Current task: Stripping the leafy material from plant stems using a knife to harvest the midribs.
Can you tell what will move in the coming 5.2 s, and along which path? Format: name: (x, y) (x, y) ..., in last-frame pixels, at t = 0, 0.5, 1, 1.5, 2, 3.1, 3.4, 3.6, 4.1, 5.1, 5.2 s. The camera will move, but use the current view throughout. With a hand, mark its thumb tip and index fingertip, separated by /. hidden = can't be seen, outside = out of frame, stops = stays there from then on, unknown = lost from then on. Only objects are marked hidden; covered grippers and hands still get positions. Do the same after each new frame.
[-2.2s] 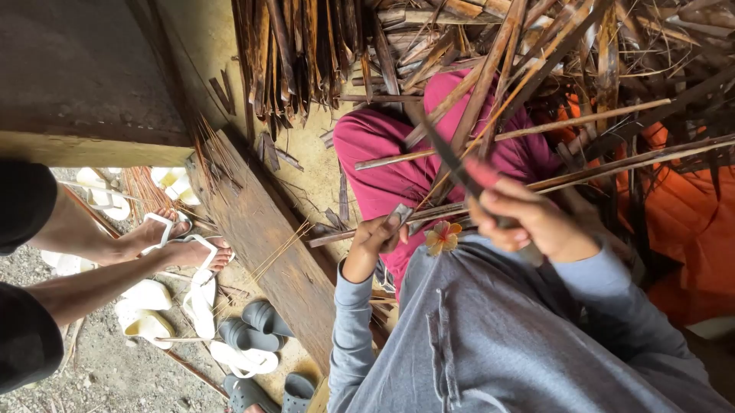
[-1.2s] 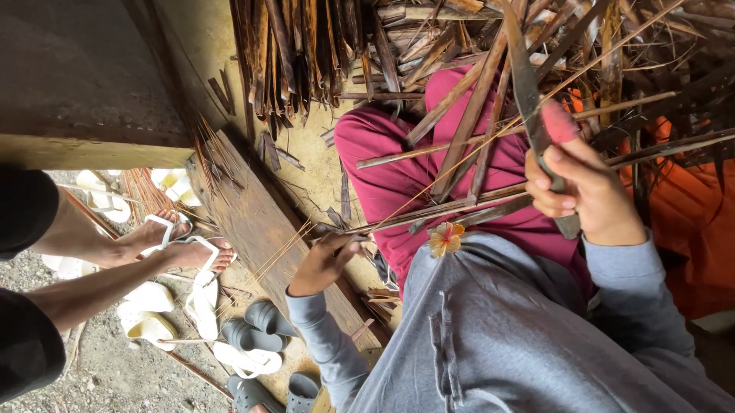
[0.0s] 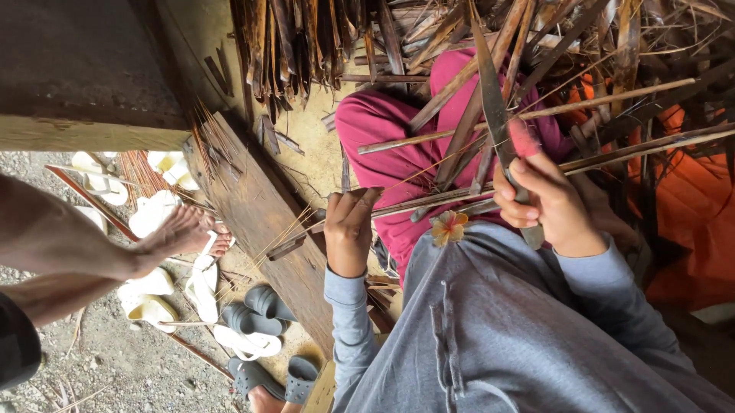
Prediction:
knife: (503, 140) (461, 170) (495, 150) (544, 130) (494, 152) (647, 108) (422, 211) (426, 201) (464, 173) (445, 200) (464, 173)
thin palm midrib: (488, 135) (502, 123) (497, 130) (485, 136) (497, 132) (459, 138) (474, 115) (491, 108) (499, 119) stops
left hand: (370, 196)/(380, 189) (372, 200)/(382, 193) (355, 210)/(363, 204) (316, 231)/(317, 219) (374, 202)/(376, 197) (283, 212)/(283, 204) (396, 202)/(404, 209) (415, 197)/(420, 215) (417, 196)/(428, 199) (416, 204)/(425, 198) (406, 207)/(415, 202)
right hand: (515, 165)/(496, 129) (478, 189)/(461, 151) (511, 176)/(491, 131) (554, 157)/(548, 95) (507, 176)/(495, 135) (648, 123)/(699, 82) (447, 230)/(430, 176) (448, 222)/(427, 180) (485, 195)/(465, 152) (464, 217)/(441, 177) (486, 200)/(464, 153)

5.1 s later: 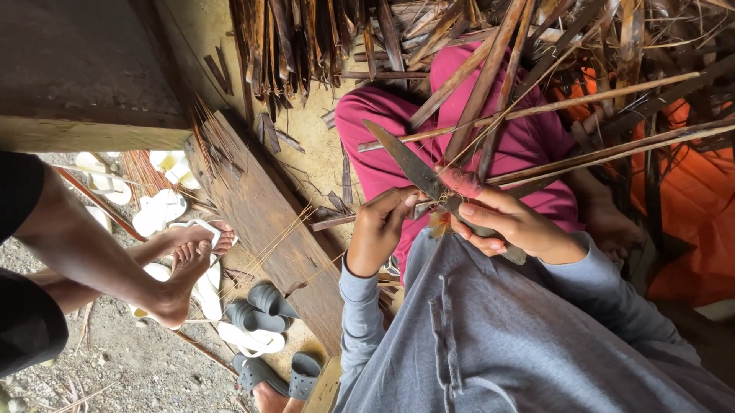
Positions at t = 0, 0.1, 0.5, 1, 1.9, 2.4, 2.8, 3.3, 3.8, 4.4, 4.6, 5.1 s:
knife: (443, 195) (461, 168) (531, 126) (498, 138) (435, 190) (447, 178) (493, 143) (493, 145) (549, 127) (696, 115) (679, 89) (454, 189)
thin palm midrib: (500, 117) (499, 115) (502, 122) (485, 129) (452, 132) (476, 124) (483, 129) (479, 136) (476, 137) (452, 176) (394, 193) (284, 231)
left hand: (413, 200)/(422, 193) (403, 203)/(413, 198) (380, 219)/(388, 212) (367, 216)/(379, 212) (351, 212)/(360, 208) (367, 215)/(377, 210) (357, 219)/(369, 216) (347, 225)/(360, 223) (322, 235)/(332, 236) (241, 250)/(251, 240) (159, 266)/(158, 258) (234, 243)/(239, 240)
right hand: (462, 212)/(439, 172) (484, 195)/(461, 148) (547, 156)/(536, 96) (514, 158)/(499, 117) (450, 206)/(434, 161) (461, 194)/(442, 154) (505, 165)/(492, 115) (508, 168)/(490, 122) (558, 152)/(550, 93) (709, 112)/(674, 141) (673, 140)/(709, 58) (479, 207)/(443, 158)

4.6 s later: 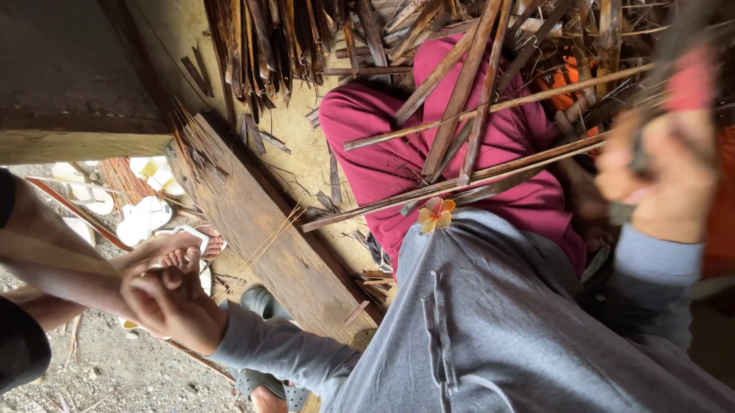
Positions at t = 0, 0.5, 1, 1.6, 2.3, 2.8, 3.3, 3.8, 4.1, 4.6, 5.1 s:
knife: (660, 80) (444, 187) (473, 148) (466, 171) (459, 196) (490, 134) (572, 102) (438, 189) (450, 171) (637, 95) (435, 183)
thin palm midrib: (385, 193) (275, 236) (418, 155) (435, 173) (444, 187) (422, 190) (387, 178) (425, 180) (424, 182) (375, 186) (423, 180)
left hand: (148, 277)/(147, 269) (224, 250)/(229, 248) (392, 202)/(412, 194) (420, 177)/(434, 166) (438, 197)/(448, 201) (405, 205)/(420, 191) (383, 188)/(389, 179) (418, 192)/(427, 200) (412, 195)/(424, 189) (366, 205)/(373, 202) (414, 189)/(421, 202)
right hand: (656, 131)/(688, 48) (470, 204)/(432, 156) (492, 172)/(469, 119) (485, 194)/(461, 140) (488, 215)/(452, 174) (511, 164)/(494, 116) (568, 145)/(575, 83) (462, 210)/(438, 172) (477, 199)/(456, 157) (646, 96)/(684, 41) (459, 206)/(434, 159)

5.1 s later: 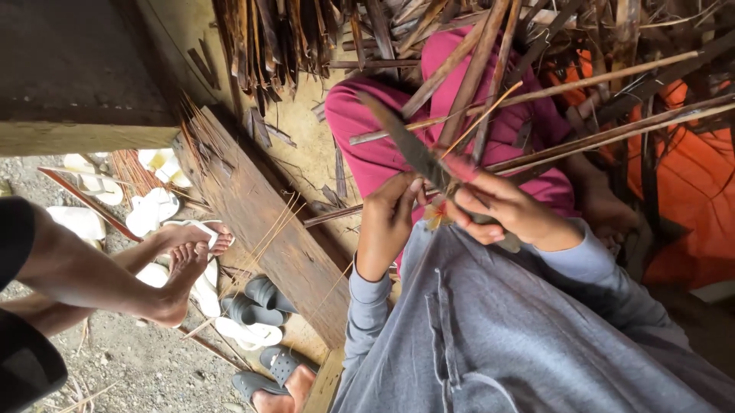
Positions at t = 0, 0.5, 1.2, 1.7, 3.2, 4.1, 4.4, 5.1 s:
knife: (439, 176) (599, 101) (447, 169) (538, 104) (567, 108) (570, 102) (560, 105) (505, 122)
thin palm midrib: (427, 172) (403, 178) (427, 173) (404, 180) hidden hidden hidden hidden
left hand: (417, 182)/(425, 195) (391, 190)/(407, 190) (416, 184)/(429, 181) (391, 196)/(409, 183) outside/(506, 407) (359, 15)/(356, 1) (332, 19)/(338, 12) (364, 151)/(363, 139)
right hand: (463, 199)/(439, 151) (602, 112)/(620, 38) (471, 191)/(442, 149) (553, 132)/(538, 75) (574, 126)/(571, 88) (576, 122)/(583, 78) (565, 124)/(569, 84) (510, 135)/(503, 110)

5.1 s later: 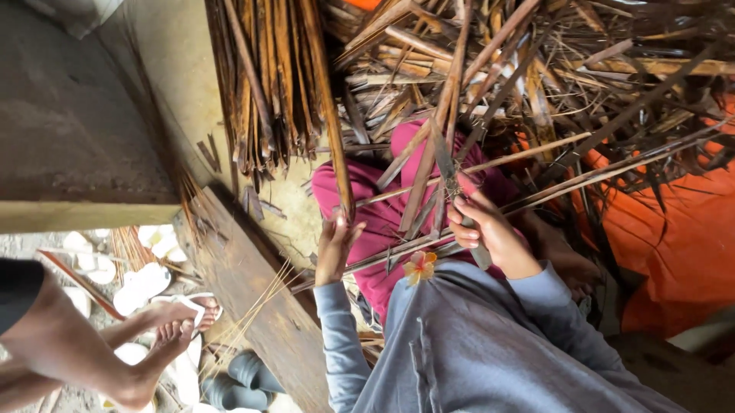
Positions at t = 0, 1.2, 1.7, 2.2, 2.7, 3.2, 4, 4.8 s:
knife: (452, 189) (462, 193) (456, 192) (393, 240) (405, 252) (416, 239) (405, 227) (456, 171)
brown dried palm leaflet with midrib: (247, 67) (252, 86) (259, 55) (364, 112) (459, 149) (406, 147) (393, 148) (400, 159)
left hand: (342, 219)/(342, 210) (286, 132)/(286, 137) (277, 189)/(271, 171) (367, 235)/(377, 236) (392, 249)/(393, 264) (393, 243)/(394, 253) (396, 233)/(404, 249) (376, 261)/(376, 276)
right hand: (457, 199)/(451, 180) (464, 205)/(462, 178) (459, 200)/(456, 179) (414, 253)/(393, 208) (416, 252)/(434, 277) (439, 242)/(417, 253) (429, 239)/(403, 219) (465, 186)/(459, 157)

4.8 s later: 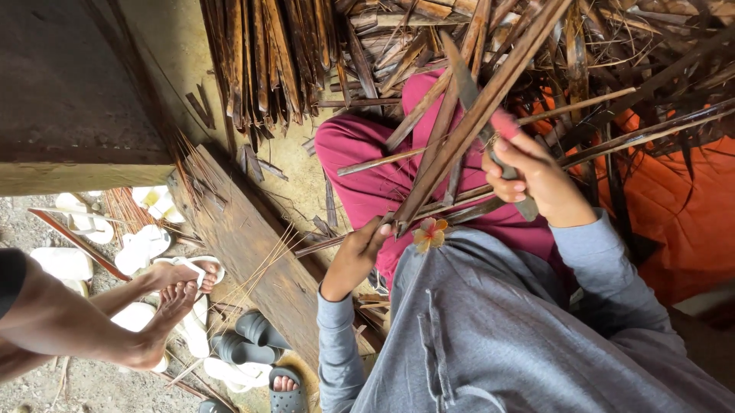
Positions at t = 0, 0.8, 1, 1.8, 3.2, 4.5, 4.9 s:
knife: (485, 128) (602, 90) (629, 88) hidden (485, 147) (583, 114) (414, 217)
brown dried palm leaflet with midrib: (482, 112) (514, 116) (525, 121) (506, 174) (487, 128) (491, 141) (500, 139)
left hand: (391, 228)/(390, 243) (342, 236)/(356, 233) (339, 237)/(351, 231) (307, 218)/(320, 213) (396, 214)/(401, 239) (369, 238)/(373, 231) (378, 230)/(381, 218)
right hand: (496, 146)/(488, 112) (605, 96)/(611, 48) (631, 89)/(634, 43) unknown

